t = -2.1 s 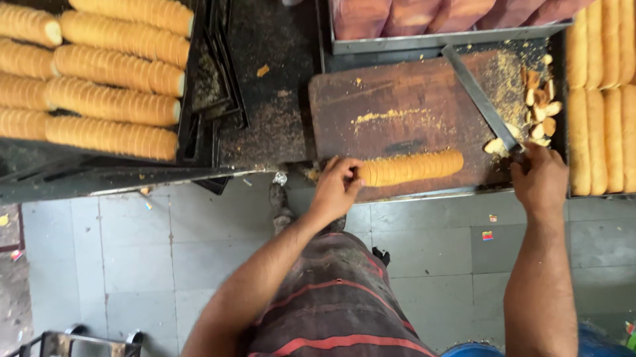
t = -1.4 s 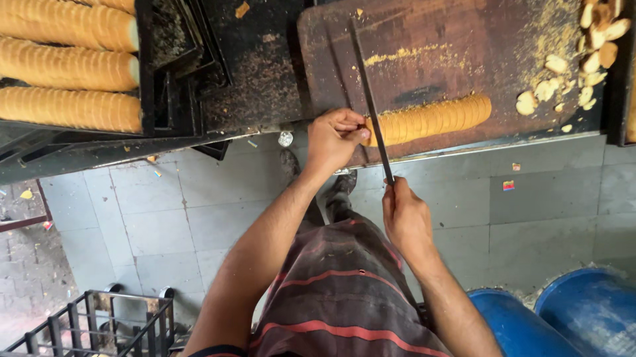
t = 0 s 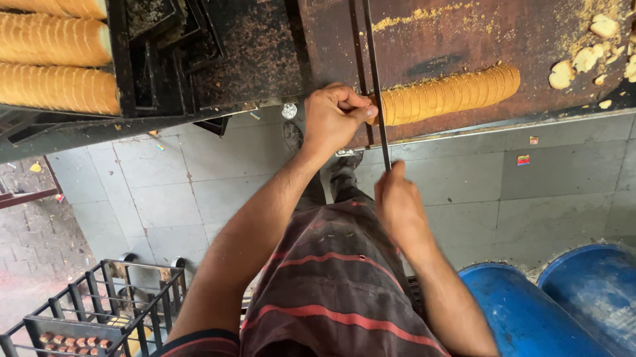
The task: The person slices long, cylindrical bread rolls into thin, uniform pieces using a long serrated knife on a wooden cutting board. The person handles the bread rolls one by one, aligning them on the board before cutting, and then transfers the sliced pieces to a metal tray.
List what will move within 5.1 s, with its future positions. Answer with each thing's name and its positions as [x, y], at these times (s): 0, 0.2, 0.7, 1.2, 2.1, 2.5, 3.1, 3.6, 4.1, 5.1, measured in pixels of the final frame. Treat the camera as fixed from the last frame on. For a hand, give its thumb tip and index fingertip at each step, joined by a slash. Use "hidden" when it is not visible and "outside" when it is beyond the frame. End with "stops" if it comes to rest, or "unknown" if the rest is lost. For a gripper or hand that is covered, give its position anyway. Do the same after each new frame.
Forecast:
long serrated knife: [378, 89] [381, 124] [378, 129] [377, 82] [373, 111] [362, 88] [382, 87] outside [533, 3] outside
sliced bread roll: [444, 96] [443, 94] [444, 94] [443, 88] [446, 88] [444, 89] [475, 94] [475, 94] [445, 68] [402, 64]
left hand: [372, 107]/[366, 105] [370, 106]/[366, 102] [369, 107]/[367, 101] [365, 105]/[364, 98] [360, 107]/[363, 103] [361, 106]/[360, 103] [381, 101]/[379, 96] [563, 43]/outside [397, 114]/[369, 62] [354, 102]/[352, 61]
right hand: [382, 179]/[393, 177] [387, 207]/[398, 204] [381, 198]/[394, 190] [384, 161]/[396, 162] [380, 196]/[391, 192] [368, 173]/[381, 166] [379, 167]/[391, 164] [612, 133]/[615, 147] [558, 80]/[592, 53] [449, 76]/[436, 32]

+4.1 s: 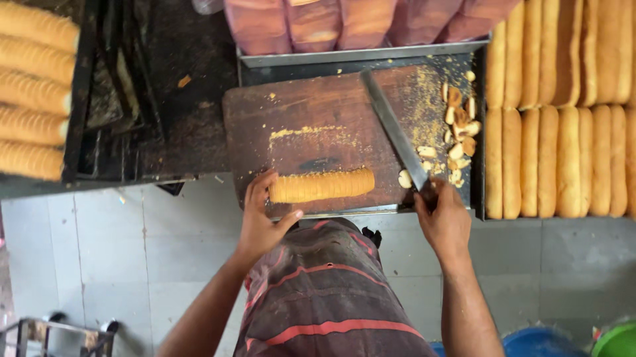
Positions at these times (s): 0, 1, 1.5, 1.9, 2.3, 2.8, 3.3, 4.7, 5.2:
long serrated knife: [400, 142] [393, 124] stops
sliced bread roll: [322, 185] [289, 182] outside outside outside outside stops
long golden bread roll: hidden hidden hidden hidden hidden hidden hidden outside [509, 137]
left hand: [297, 212]/[274, 175] [264, 201]/[263, 172] outside outside outside outside [160, 193]/[157, 148] [474, 220]/[478, 196] [514, 117]/[509, 113]
right hand: [416, 197]/[435, 181] [333, 189]/[320, 160] [6, 62]/outside outside outside outside [237, 141]/[242, 124] outside outside

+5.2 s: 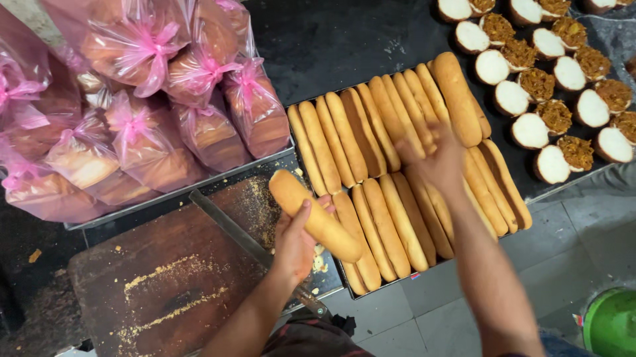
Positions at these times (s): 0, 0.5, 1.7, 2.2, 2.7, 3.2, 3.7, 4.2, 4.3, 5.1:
long serrated knife: [248, 245] [248, 245] [248, 245] [254, 218] [296, 214] [201, 315] [325, 219] [288, 235] [296, 233] [279, 252]
long golden bread roll: [316, 216] [288, 267] [271, 267] outside outside outside outside [201, 294] [206, 289] [210, 304]
long golden bread roll: [458, 99] [455, 92] [307, 258] [133, 351] outside outside outside [197, 278] [182, 274] [185, 290]
left hand: [305, 203]/[312, 194] [280, 234]/[300, 230] [281, 274]/[262, 242] outside/[148, 302] outside outside [149, 353]/[170, 322] [208, 295]/[216, 255] [196, 287]/[201, 246] [231, 312]/[207, 266]
right hand: [404, 146]/[427, 134] [454, 111]/[477, 97] [315, 283]/[329, 247] [256, 279]/[268, 262] [321, 273]/[327, 259] outside/[223, 354] [325, 287]/[332, 262] [312, 302]/[307, 282] [316, 302]/[311, 282] [289, 318]/[289, 292]

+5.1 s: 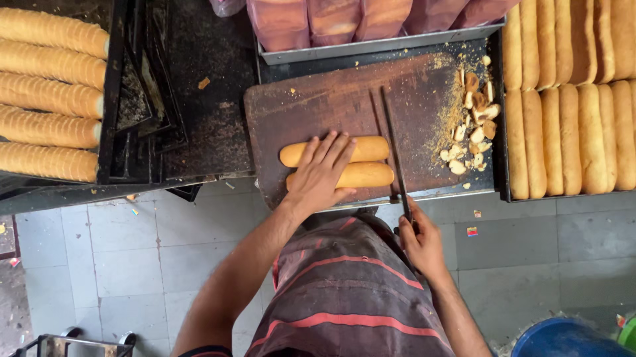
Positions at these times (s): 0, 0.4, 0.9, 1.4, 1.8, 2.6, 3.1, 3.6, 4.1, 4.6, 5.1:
long serrated knife: [396, 159] [391, 154] [405, 147] [381, 133] [383, 149] [383, 164] [406, 136] [376, 144] [375, 142] [373, 143] [377, 171]
left hand: [355, 192]/[353, 138] [335, 190]/[296, 144] [378, 157]/[366, 137] [378, 146]/[371, 132] [378, 142]/[371, 127] [379, 143]/[371, 127] [373, 142]/[367, 128] stops
right hand: [402, 219]/[407, 196] [398, 216]/[403, 194] [407, 211]/[414, 202] [388, 202]/[393, 206] [388, 216]/[395, 220] [385, 231]/[394, 229] [401, 201]/[408, 205] [382, 215]/[389, 218] [378, 217]/[387, 217] [377, 212]/[385, 213] [382, 240]/[392, 237]

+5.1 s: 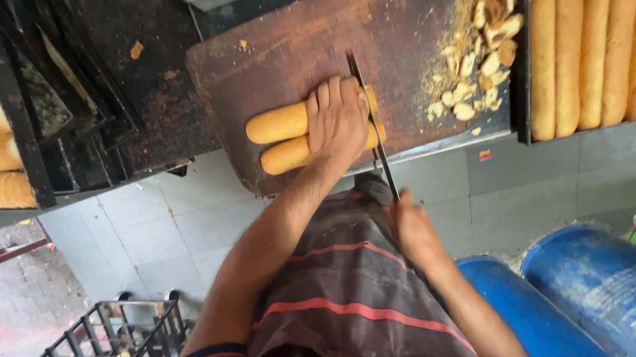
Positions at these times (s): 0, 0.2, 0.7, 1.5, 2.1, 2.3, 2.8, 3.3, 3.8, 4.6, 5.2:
long serrated knife: [377, 134] [370, 109] [368, 95] [373, 128] [365, 111] [373, 137] [370, 90] [374, 134] [368, 124] [367, 128] [363, 98]
right hand: [389, 209]/[401, 202] [379, 182]/[391, 176] [384, 176]/[395, 175] [389, 203]/[400, 199] [375, 181]/[387, 177] [385, 205]/[397, 196] [383, 173]/[394, 172] [386, 205]/[396, 200] [380, 201]/[389, 193] [381, 198]/[392, 193] [375, 180]/[386, 178]

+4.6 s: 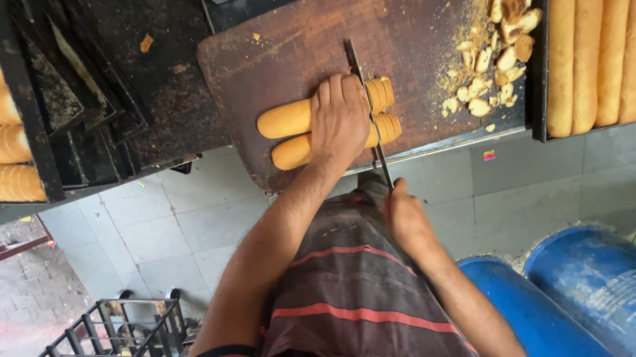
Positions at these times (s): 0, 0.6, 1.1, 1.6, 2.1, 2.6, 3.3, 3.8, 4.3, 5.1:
long serrated knife: [373, 124] [370, 93] [370, 92] [370, 101] [370, 84] [377, 134] [362, 91] [375, 94] [374, 139] [366, 120]
long golden bread roll: [336, 142] [341, 139] [342, 141] [342, 139] [341, 137] [342, 139] [343, 141] stops
long golden bread roll: [325, 110] [330, 108] [331, 109] [331, 107] [330, 105] [331, 106] [331, 108] [337, 102] stops
right hand: [386, 194]/[397, 190] [381, 176]/[392, 175] [379, 179]/[389, 172] [379, 183]/[389, 176] [381, 169]/[392, 168] [386, 208]/[395, 202] [370, 169]/[379, 164] [383, 177]/[396, 176] [382, 208]/[394, 200] [375, 197]/[385, 192]

